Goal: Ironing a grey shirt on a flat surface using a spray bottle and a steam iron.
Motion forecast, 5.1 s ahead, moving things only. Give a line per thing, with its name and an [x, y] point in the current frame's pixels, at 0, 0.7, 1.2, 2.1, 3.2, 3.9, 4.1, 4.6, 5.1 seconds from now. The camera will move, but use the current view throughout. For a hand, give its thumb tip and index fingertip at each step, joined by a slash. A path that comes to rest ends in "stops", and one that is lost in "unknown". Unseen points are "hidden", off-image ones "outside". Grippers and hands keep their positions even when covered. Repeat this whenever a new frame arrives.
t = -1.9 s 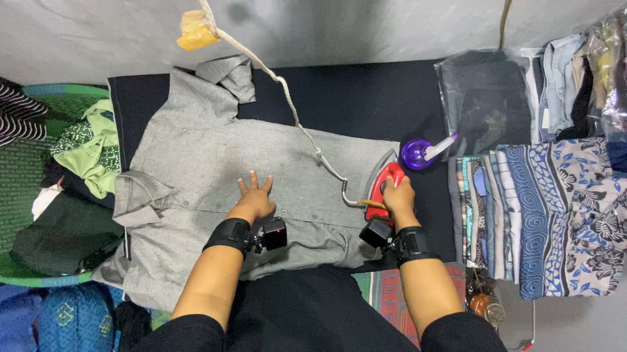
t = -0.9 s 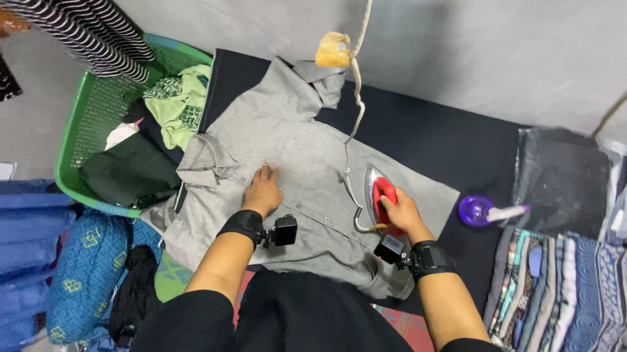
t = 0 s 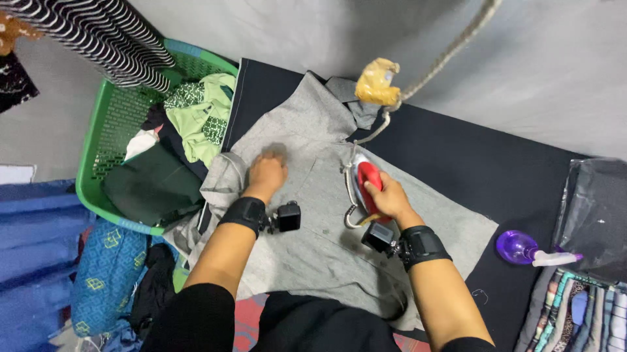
red corded iron: [366, 184] [342, 179] [393, 204] [469, 264] [560, 181] [527, 185] stops
grey button-up shirt: [313, 207] [313, 207] [313, 207] [313, 207] [313, 207] [313, 207] [313, 207] [328, 216] [328, 212]
left hand: [285, 169]/[280, 159] [271, 122]/[266, 120] [320, 153]/[320, 139] [346, 222]/[362, 186] [355, 224]/[372, 186] [347, 217]/[369, 183] [354, 208]/[360, 186] [294, 138]/[290, 111] [292, 126]/[287, 122]
right hand: [366, 184]/[371, 177] [342, 182]/[351, 176] [396, 200]/[402, 199] [480, 261]/[486, 257] [518, 172]/[537, 167] [489, 187]/[500, 182] [474, 197]/[487, 195] [439, 218]/[444, 212] [461, 218]/[459, 217]

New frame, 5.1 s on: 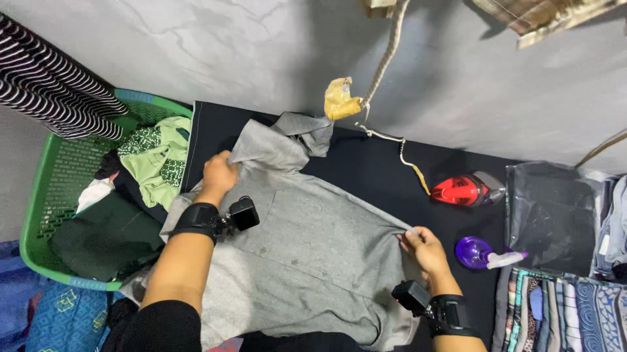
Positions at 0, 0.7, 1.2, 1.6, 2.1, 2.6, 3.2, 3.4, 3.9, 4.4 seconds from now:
grey button-up shirt: [286, 242] [299, 200] [298, 200] [294, 198] [292, 200] [292, 201] [291, 203] [289, 204] [287, 199] [288, 206]
left hand: [236, 165]/[231, 160] [251, 193]/[247, 176] [273, 275]/[284, 245] [261, 265]/[281, 246] [254, 278]/[267, 256] [258, 286]/[269, 253] [268, 291]/[277, 251] [277, 291]/[279, 250] [252, 276]/[277, 249] [269, 275]/[277, 246]
right hand: [409, 232]/[407, 231] [407, 231]/[415, 223] [383, 275]/[410, 268] [395, 276]/[396, 276] [420, 293]/[425, 293] [411, 256]/[412, 252] [407, 267]/[408, 265] [409, 283]/[410, 281] [404, 311]/[410, 307] [392, 262]/[404, 250]

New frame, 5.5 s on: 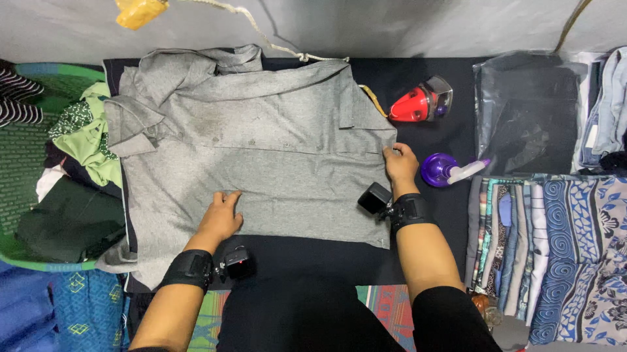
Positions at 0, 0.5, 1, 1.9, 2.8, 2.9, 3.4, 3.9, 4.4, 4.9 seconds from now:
grey button-up shirt: [247, 153] [250, 154] [251, 152] [251, 141] [250, 138] [254, 137] [258, 142] [259, 145] [258, 150] [253, 147]
left hand: [240, 216]/[239, 191] [240, 215]/[241, 191] [239, 220]/[241, 192] [213, 220]/[218, 210] [144, 212]/[121, 207] [141, 207]/[122, 205] [136, 175]/[125, 177] [127, 177]/[122, 181] [126, 163]/[118, 157] [132, 180]/[109, 163]
right hand: [385, 148]/[395, 146] [395, 149]/[400, 153] [395, 156]/[409, 150] [383, 220]/[395, 215] [325, 193]/[337, 185] [313, 196]/[327, 185] [311, 206]/[325, 187] [310, 207]/[324, 191] [317, 207]/[331, 194] [317, 209]/[330, 196]

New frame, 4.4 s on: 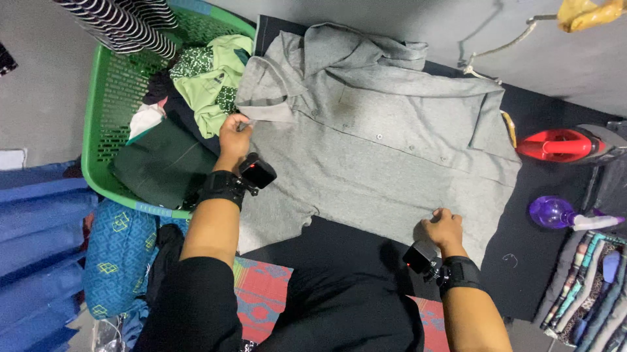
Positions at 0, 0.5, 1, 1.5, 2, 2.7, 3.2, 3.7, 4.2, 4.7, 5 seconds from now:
grey button-up shirt: [364, 147] [364, 143] [365, 137] [359, 133] [372, 141] stops
left hand: [252, 126]/[247, 118] [259, 146]/[243, 123] [262, 229]/[242, 209] [228, 241]/[227, 237] [318, 216]/[321, 198] [380, 221]/[385, 194] [402, 237]/[413, 195] [411, 245]/[422, 205] [393, 232]/[405, 202] [383, 224]/[365, 192] [371, 222]/[358, 198]
right hand: [422, 222]/[437, 213] [422, 223]/[437, 214] [421, 231]/[436, 218] [421, 232]/[435, 222] [432, 237]/[449, 221] [486, 250]/[513, 251] [463, 220]/[482, 199] [473, 240]/[504, 201] [473, 263]/[505, 228] [545, 236]/[609, 240] [573, 215]/outside

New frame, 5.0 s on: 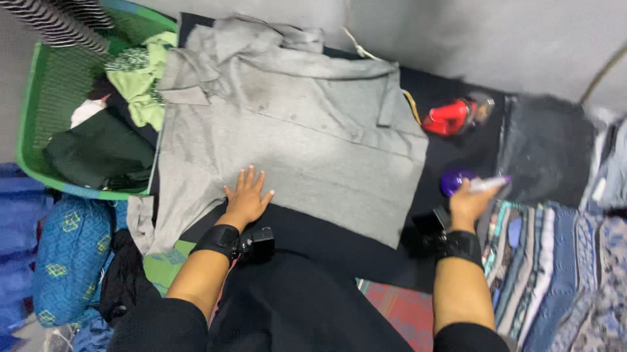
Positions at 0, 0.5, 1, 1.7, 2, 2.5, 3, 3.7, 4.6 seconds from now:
purple spray bottle: [460, 183] [396, 202] [325, 185] [308, 191] [329, 209] [380, 243] [408, 237] [449, 193] [458, 175]
left hand: [272, 193]/[262, 172] [207, 168]/[191, 154] [182, 130]/[171, 112] [173, 122]/[161, 112] [161, 118]/[157, 116] [227, 143]/[219, 136] [286, 161]/[279, 151] [309, 162]/[304, 150] [363, 76]/[372, 45]
right hand: [461, 179]/[507, 178] [401, 182]/[420, 170] [309, 170]/[316, 154] [289, 182]/[285, 159] [309, 200]/[307, 183] [373, 223]/[378, 213] [402, 219]/[414, 215] [447, 186]/[485, 185] [406, 122]/[433, 112]

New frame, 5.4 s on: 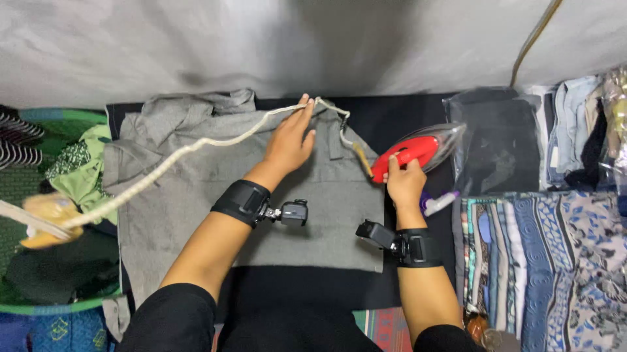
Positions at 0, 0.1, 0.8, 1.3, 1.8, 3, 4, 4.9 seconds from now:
red corded iron: [415, 154] [403, 166] [351, 224] [354, 218] [361, 210] [371, 217] [373, 257] [366, 212]
left hand: [312, 134]/[311, 99] [299, 145]/[302, 117] [256, 227]/[261, 202] [255, 251]/[254, 214] stops
right hand: [392, 157]/[395, 157] [385, 168]/[386, 169] [354, 215]/[355, 216] [357, 211]/[359, 206] [367, 196]/[367, 196] [379, 205]/[378, 202] [378, 254]/[381, 243] [370, 201]/[370, 197]

